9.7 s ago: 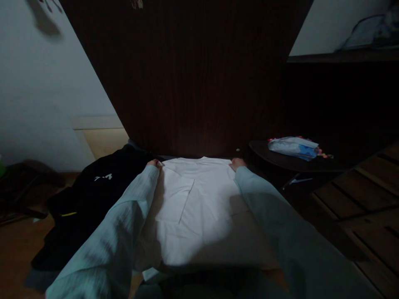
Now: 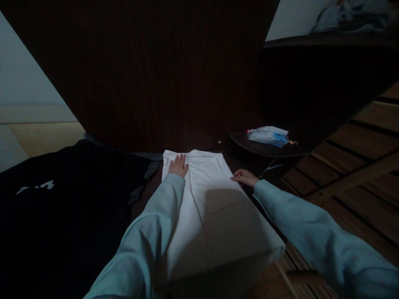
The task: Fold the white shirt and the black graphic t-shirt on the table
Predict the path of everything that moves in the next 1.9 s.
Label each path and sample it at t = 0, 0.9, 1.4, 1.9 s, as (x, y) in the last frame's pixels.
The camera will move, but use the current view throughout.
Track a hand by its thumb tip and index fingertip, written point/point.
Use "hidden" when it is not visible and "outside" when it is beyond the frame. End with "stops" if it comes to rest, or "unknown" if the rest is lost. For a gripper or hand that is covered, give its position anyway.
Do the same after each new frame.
white shirt: (208, 214) (208, 213) (200, 217) (200, 218)
right hand: (230, 179)/(234, 178) (221, 163)/(220, 162) (189, 160)/(190, 161) (189, 150)/(189, 161)

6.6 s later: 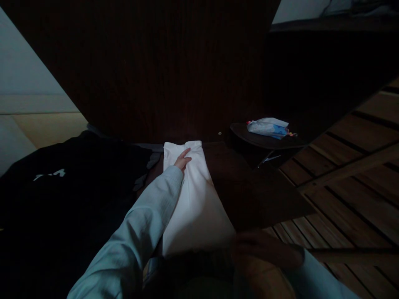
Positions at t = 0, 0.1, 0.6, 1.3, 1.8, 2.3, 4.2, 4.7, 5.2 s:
white shirt: (193, 203) (193, 203) (196, 201) (197, 200) (198, 201) (197, 199) (197, 199) (200, 206) (203, 213)
left hand: (191, 159)/(191, 148) (192, 155)/(193, 148) (185, 145)/(183, 140) (198, 141)/(196, 142) (190, 146)/(189, 147) (187, 144)/(187, 145) (180, 270)/(177, 260) unknown

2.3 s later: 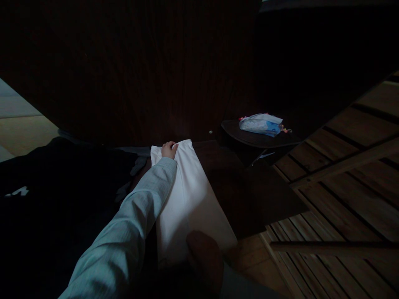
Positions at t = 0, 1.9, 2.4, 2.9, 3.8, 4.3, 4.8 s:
white shirt: (187, 204) (187, 205) (189, 212) (192, 222) (187, 212) stops
left hand: (176, 145)/(177, 146) (167, 284)/(166, 271) unknown
right hand: (195, 252)/(188, 245) (233, 258)/(231, 247) unknown

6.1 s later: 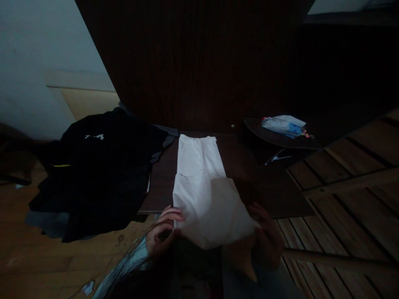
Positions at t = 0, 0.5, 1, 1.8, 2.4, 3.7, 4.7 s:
white shirt: (206, 193) (206, 193) (205, 166) (200, 161) (201, 161) (198, 166) (204, 168)
left hand: (174, 229)/(173, 237) (170, 220)/(175, 212) unknown
right hand: (257, 230)/(252, 232) (269, 233)/(259, 228) (230, 161)/(236, 147) (217, 159)/(221, 154) (223, 176)/(224, 165) (224, 150)/(227, 149) (225, 161)/(225, 154)

